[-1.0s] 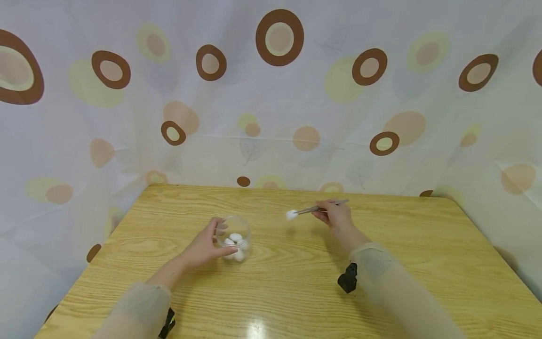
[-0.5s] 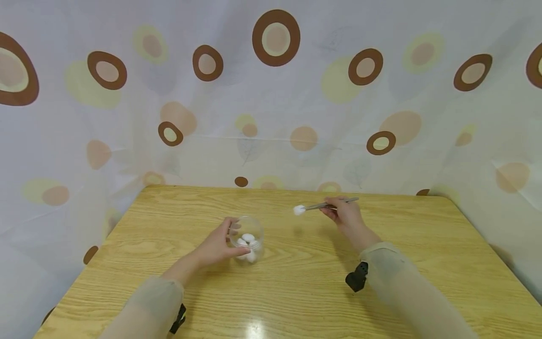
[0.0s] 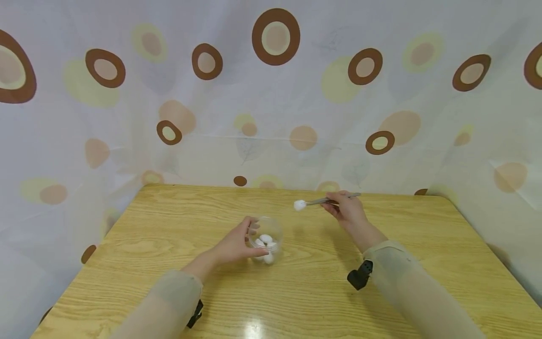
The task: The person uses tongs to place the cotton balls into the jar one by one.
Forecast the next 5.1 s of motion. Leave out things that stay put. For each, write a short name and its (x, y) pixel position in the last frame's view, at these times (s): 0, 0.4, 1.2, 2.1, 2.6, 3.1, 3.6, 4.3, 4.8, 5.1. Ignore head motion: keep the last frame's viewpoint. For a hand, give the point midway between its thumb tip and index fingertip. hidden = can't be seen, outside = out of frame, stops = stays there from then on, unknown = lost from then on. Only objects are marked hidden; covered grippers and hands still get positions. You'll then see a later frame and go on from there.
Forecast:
clear plastic jar: (265, 240) (278, 242) (285, 244) (285, 244) (285, 244) (285, 244) (285, 244) (285, 239) (286, 231) (287, 230)
metal tongs: (330, 200) (327, 202) (319, 210) (316, 213) (326, 208) (337, 215) (334, 220) (331, 238) (327, 241) (325, 242)
white cotton ball: (300, 205) (294, 210) (289, 225) (283, 232) hidden hidden hidden hidden hidden hidden
left hand: (271, 231) (282, 234) (290, 235) (290, 235) (290, 235) (289, 235) (289, 234) (290, 229) (291, 221) (292, 221)
right hand: (332, 193) (327, 195) (321, 204) (319, 207) (331, 195) (345, 199) (338, 202) (330, 215) (326, 220) (324, 225)

